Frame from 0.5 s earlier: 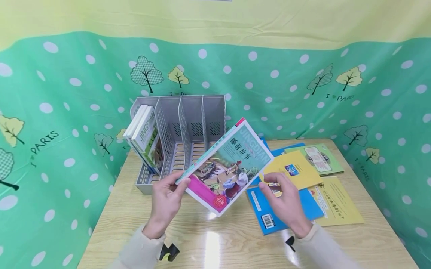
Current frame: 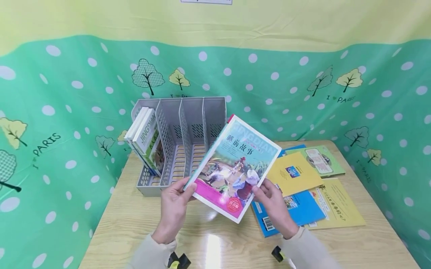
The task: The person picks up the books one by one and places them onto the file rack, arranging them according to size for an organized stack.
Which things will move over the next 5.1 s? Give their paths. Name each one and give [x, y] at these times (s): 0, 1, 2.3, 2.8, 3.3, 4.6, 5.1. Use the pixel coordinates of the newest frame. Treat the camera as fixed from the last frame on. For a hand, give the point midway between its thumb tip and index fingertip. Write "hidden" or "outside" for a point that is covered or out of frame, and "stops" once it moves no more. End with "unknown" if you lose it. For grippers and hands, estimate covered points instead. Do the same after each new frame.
teal and pink storybook: [233, 169] [246, 178] [234, 194] [229, 195] [216, 191] [132, 149] [125, 148]
left hand: [193, 182] [207, 197] [204, 177] [199, 187] [187, 184] [99, 151] [90, 150]
right hand: [252, 181] [256, 186] [251, 197] [246, 199] [245, 199] [296, 171] [301, 169]

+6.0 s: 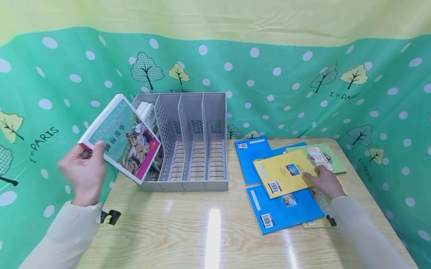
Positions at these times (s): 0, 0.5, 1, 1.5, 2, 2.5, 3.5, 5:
teal and pink storybook: [123, 140] [136, 134] [145, 135] [147, 133] [149, 133] [149, 132] [150, 132] [151, 136]
left hand: [93, 138] [114, 131] [130, 134] [138, 139] [143, 142] [144, 140] [147, 140] [146, 154]

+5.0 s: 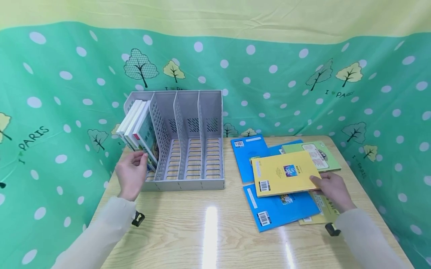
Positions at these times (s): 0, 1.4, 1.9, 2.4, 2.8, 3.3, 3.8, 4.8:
thick yellow book: hidden [275, 170] [267, 165] [264, 166] [260, 166] [258, 169] [261, 160] [197, 150]
left hand: [141, 154] [213, 173] [239, 180] [257, 182] [258, 184] [256, 185] [245, 171] [179, 151]

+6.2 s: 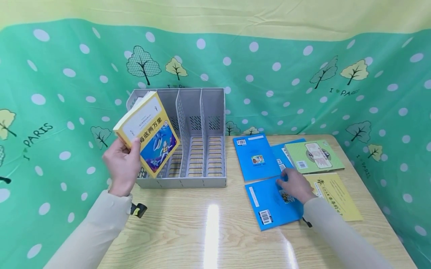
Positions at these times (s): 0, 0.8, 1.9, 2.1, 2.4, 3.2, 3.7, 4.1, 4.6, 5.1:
thick yellow book: [151, 135] [156, 131] [166, 132] stops
blue mythology storybook: [280, 201] [280, 201] [280, 201] [280, 201] [280, 201] [276, 201] [272, 205] [267, 207] [267, 204] [273, 195]
left hand: [131, 133] [138, 129] [154, 132] [155, 133] [156, 134] [159, 136] [159, 136] [158, 136] [158, 138] [157, 144]
right hand: [278, 179] [279, 174] [282, 173] [282, 173] [285, 174] [284, 171] [274, 172] [272, 171] [274, 165] [279, 162]

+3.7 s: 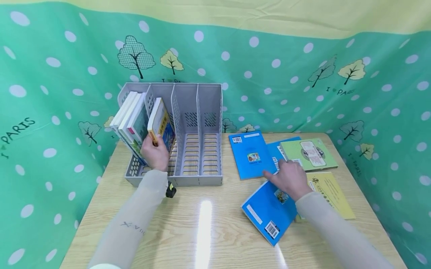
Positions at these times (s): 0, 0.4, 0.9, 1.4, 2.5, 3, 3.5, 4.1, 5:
blue mythology storybook: [273, 207] [269, 209] [272, 206] [282, 198] [278, 183] [268, 175] [261, 174] [241, 189] [228, 188]
left hand: [153, 133] [152, 133] [152, 135] [151, 141] [154, 148] [172, 152] [198, 161] [213, 172] [204, 182]
right hand: [271, 171] [269, 170] [272, 165] [278, 162] [285, 162] [284, 162] [279, 169] [267, 186] [259, 183]

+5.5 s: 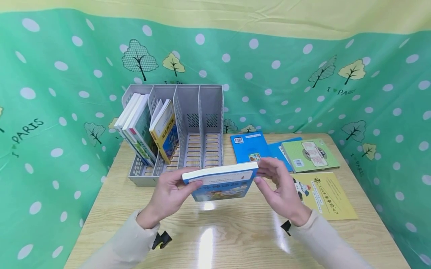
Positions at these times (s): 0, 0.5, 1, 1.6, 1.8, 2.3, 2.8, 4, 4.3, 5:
blue mythology storybook: [221, 182] [196, 172] [169, 159] [151, 146] [148, 144] [146, 137] [155, 131] [167, 130] [168, 129] [167, 125]
left hand: [198, 179] [171, 171] [142, 158] [125, 143] [121, 141] [120, 134] [135, 126] [158, 131] stops
right hand: [258, 170] [276, 165] [288, 159] [280, 160] [278, 161] [275, 163] [271, 165] [265, 171] [268, 167] [264, 162]

